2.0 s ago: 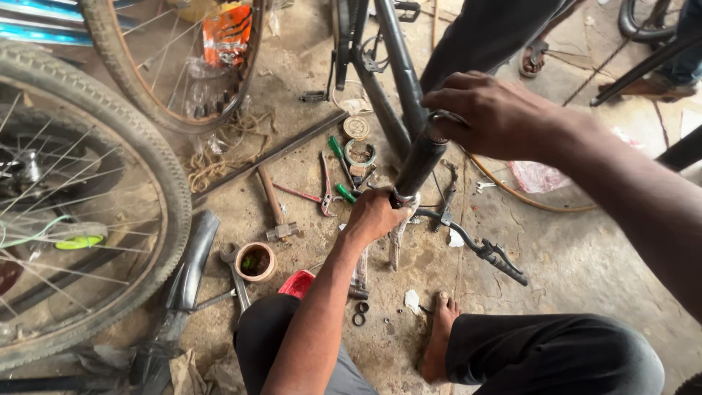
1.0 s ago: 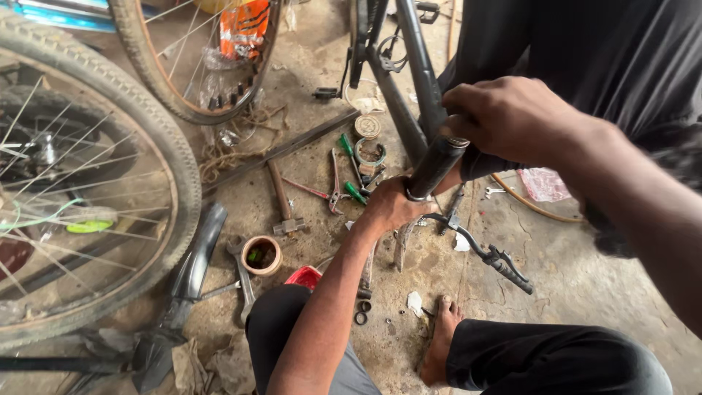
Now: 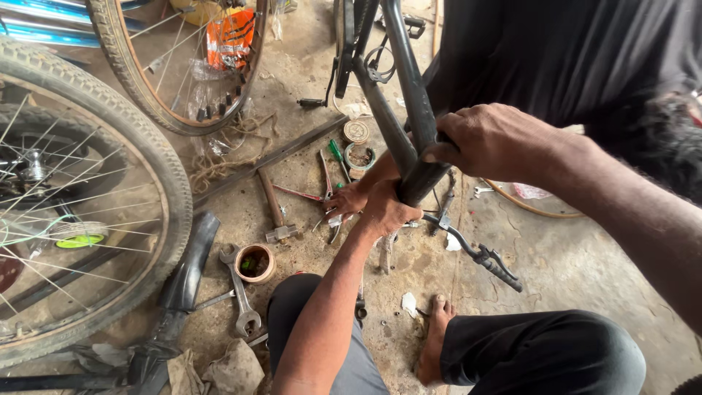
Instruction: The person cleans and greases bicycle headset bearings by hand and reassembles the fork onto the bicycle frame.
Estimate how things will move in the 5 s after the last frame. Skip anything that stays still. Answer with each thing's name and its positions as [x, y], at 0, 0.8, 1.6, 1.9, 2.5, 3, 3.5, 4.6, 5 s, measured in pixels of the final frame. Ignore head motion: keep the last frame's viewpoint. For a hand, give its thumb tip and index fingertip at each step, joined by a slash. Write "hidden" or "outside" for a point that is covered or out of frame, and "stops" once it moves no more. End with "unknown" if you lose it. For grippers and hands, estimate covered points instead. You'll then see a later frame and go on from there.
black bicycle frame: [412, 90] [402, 86] [400, 76] [403, 81] [406, 77] stops
threaded headset top race: [448, 139] [436, 142] hidden hidden hidden hidden hidden hidden [433, 140]
right hand: [439, 161]/[447, 149] [420, 153]/[432, 142] [417, 153]/[428, 134] [418, 149]/[426, 134] [415, 155]/[424, 139] [407, 155]/[427, 146] [409, 149]/[408, 144] [408, 160]/[397, 134] [415, 157]/[413, 134]

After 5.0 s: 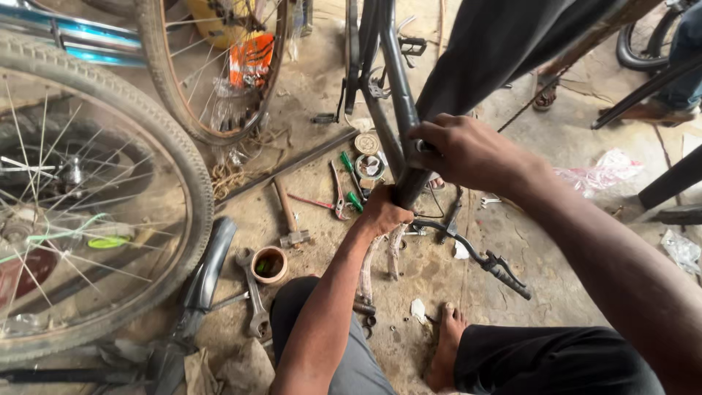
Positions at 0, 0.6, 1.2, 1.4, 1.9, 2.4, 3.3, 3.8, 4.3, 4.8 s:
black bicycle frame: [400, 93] [395, 70] [407, 92] [408, 90] [410, 98] [402, 98] [401, 96] [408, 86] [413, 83] [438, 91]
bicycle fork with wrapped blades: [385, 232] [383, 231] [385, 231] [386, 232] [387, 235] [382, 235] [379, 237] [385, 240] [385, 233] [404, 239]
threaded headset top race: [426, 146] hidden hidden hidden hidden hidden [438, 145] [428, 159] [430, 145] [456, 160]
left hand: [410, 215]/[404, 209] [406, 218]/[404, 211] [408, 218]/[408, 212] [409, 218]/[410, 212] [409, 219]/[409, 214] [407, 217]/[405, 210] [406, 219]/[404, 210] [410, 222]/[401, 215] [408, 224]/[394, 213] [422, 237]/[411, 227]
right hand: [411, 160]/[409, 142] [394, 128]/[380, 123] [409, 159]/[406, 152] [413, 159]/[416, 150] [417, 157]/[418, 151] [413, 160]/[416, 153] [426, 153]/[421, 129] [402, 150]/[414, 138] [409, 144]/[417, 137] [427, 177]/[427, 161]

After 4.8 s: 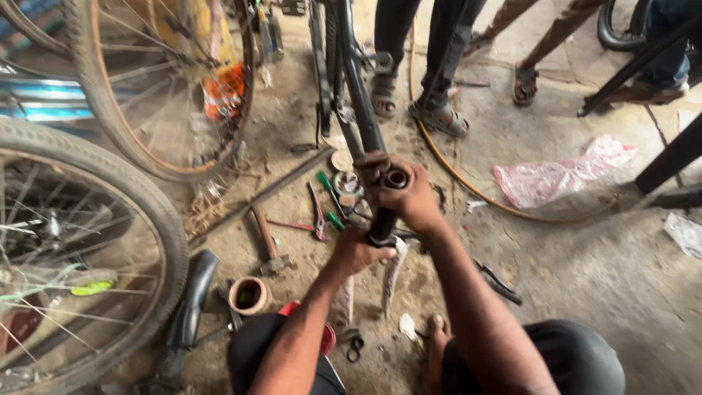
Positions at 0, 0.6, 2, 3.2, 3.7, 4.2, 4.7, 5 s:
black bicycle frame: [362, 112] [356, 115] [340, 110] [347, 130] [365, 126] [350, 120] [347, 131] [351, 130]
bicycle fork with wrapped blades: [377, 258] [373, 260] [366, 250] [372, 255] [360, 243] [358, 218] [343, 236] [350, 237]
wooden-handled hammer: [267, 241] [267, 241] [267, 241] [267, 241] [267, 241] [273, 242] [295, 248] [295, 248]
red plastic grease tub: [309, 327] [309, 327] [309, 327] [309, 327] [309, 327] [309, 327] [285, 332] [237, 385]
left hand: [394, 253]/[383, 244] [387, 248]/[372, 241] [383, 240]/[370, 236] [385, 260]/[376, 257] [340, 226]/[341, 227] [305, 283]/[294, 271] [329, 328]/[328, 326] [291, 360]/[282, 360]
right hand: [370, 200]/[368, 183] [361, 185]/[365, 170] [363, 160]/[366, 150] [351, 189]/[356, 183] [368, 182]/[366, 174] [348, 184]/[349, 173] [354, 170]/[352, 163] [353, 167]/[356, 161]

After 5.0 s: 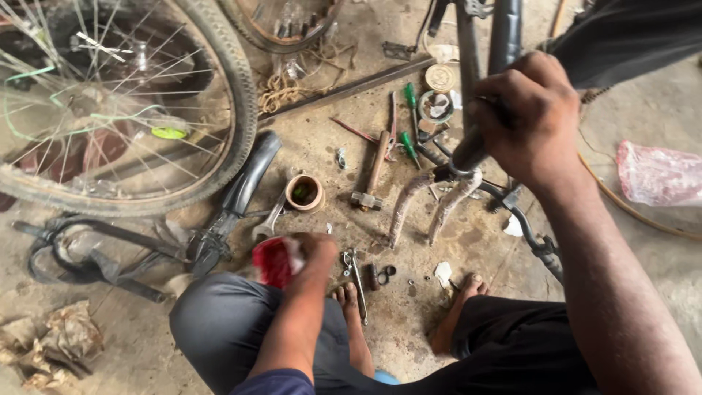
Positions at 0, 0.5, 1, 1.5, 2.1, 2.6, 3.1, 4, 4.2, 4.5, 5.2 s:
black bicycle frame: [505, 49] [513, 30] [558, 9] [559, 22] [528, 53] [507, 29] [508, 34] outside outside [516, 10] [493, 34]
bicycle fork with wrapped blades: [437, 185] [452, 175] [492, 186] [488, 204] [471, 196] [469, 182] [470, 190] [474, 182] [465, 184] [460, 195] [443, 209]
threaded headset top race: hidden hidden hidden hidden [511, 92] [513, 88] [516, 104] [534, 60] [517, 61] [498, 86] [483, 102]
wooden-handled hammer: [375, 176] [379, 165] [387, 193] [359, 230] [392, 275] hidden hidden [459, 242] [409, 263] [443, 228] [428, 268]
left hand: [327, 252]/[319, 247] [377, 200]/[362, 186] [379, 209]/[369, 192] [380, 247]/[375, 239] [491, 121]/[473, 71] [564, 99]/[526, 88] [545, 109]/[533, 101] [564, 88]/[553, 67] [552, 83]/[543, 66] [529, 104]/[519, 93] [517, 121]/[509, 120]
right hand: [480, 102]/[489, 97] [494, 106]/[480, 86] [512, 94]/[492, 65] [523, 103]/[504, 66] [565, 92]/[545, 49] [365, 241]/[357, 245] [347, 239]/[342, 237] [426, 232]/[428, 219] [396, 257]/[394, 258] [424, 243]/[419, 243] [415, 264]/[416, 266]

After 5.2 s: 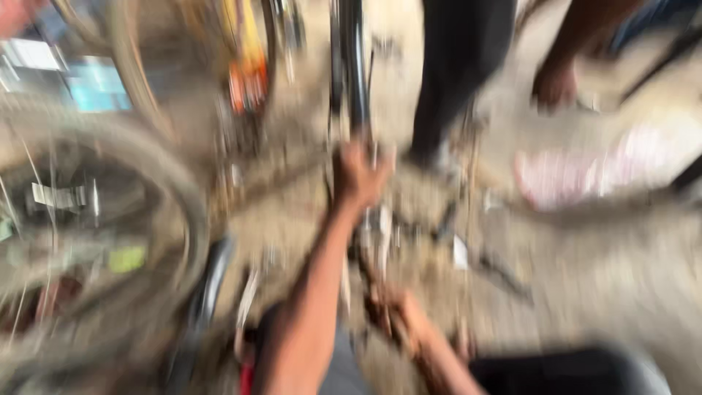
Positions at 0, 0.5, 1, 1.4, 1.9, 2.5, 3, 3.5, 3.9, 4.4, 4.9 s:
black bicycle frame: [356, 99] [359, 99] [356, 82] [362, 85] [362, 114] [354, 99] [363, 94] [358, 111] [361, 110] [376, 109] [353, 104]
bicycle fork with wrapped blades: [370, 228] [370, 231] [366, 212] [373, 208] [376, 228] [364, 226] [361, 222] [364, 221] [362, 229] [368, 222] [359, 216]
threaded headset top race: [372, 146] [369, 157] [368, 138] [377, 129] [373, 136] [368, 145] [373, 143] [379, 140] [379, 140] [379, 140] [357, 113]
wooden-handled hammer: [373, 280] [372, 274] [370, 298] [376, 279] [376, 281] [382, 336] stops
left hand: [396, 148]/[390, 149] [388, 146]/[380, 140] [390, 140]/[384, 137] [395, 149]/[384, 141] [401, 151]/[385, 146] [382, 145]/[374, 131] [401, 141]/[392, 136] [360, 203]/[357, 193] [331, 204]/[341, 229] [344, 199]/[351, 223] [338, 193]/[340, 217]
right hand: [379, 296]/[381, 297] [371, 292]/[370, 291] [360, 298]/[358, 298] [370, 286]/[369, 290] [372, 293]/[374, 280] [377, 245]/[391, 219] [363, 216]/[362, 200] [364, 215]/[365, 206] [363, 219]/[364, 207] [370, 214]/[367, 200] [379, 142]/[349, 130]

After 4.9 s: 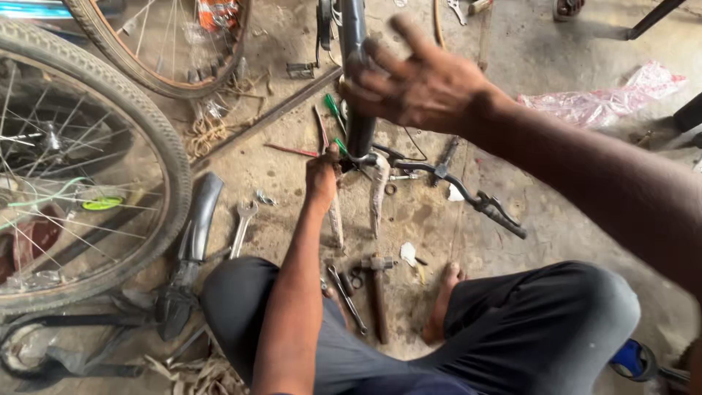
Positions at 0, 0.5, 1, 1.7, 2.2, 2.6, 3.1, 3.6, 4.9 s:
black bicycle frame: [353, 44] [362, 96] [367, 90] [372, 113] [371, 138] [369, 145] [375, 138] [376, 93] [388, 82]
bicycle fork with wrapped blades: [358, 173] [361, 170] [367, 165] [368, 167] [364, 176] [363, 174] [367, 174] [369, 168] [376, 161]
dark headset ring nut: [356, 272] [356, 272] [356, 272] [356, 272] [356, 272] [356, 272] [368, 273] [443, 111] [339, 65]
left hand: [334, 149]/[337, 174] [360, 159]/[366, 164] [383, 162]/[370, 156] [378, 165]/[367, 153] [378, 168]/[364, 157] [379, 168]/[367, 163] [381, 167]/[368, 154] [386, 161]/[374, 147] [387, 158]/[376, 148]
right hand: [386, 97]/[350, 83] [366, 77]/[371, 49] [386, 81]/[391, 68] [380, 122]/[391, 116] [401, 113]/[401, 127] [378, 263]/[379, 256] [373, 283]/[368, 277] [457, 122]/[456, 125] [378, 65]/[385, 55]

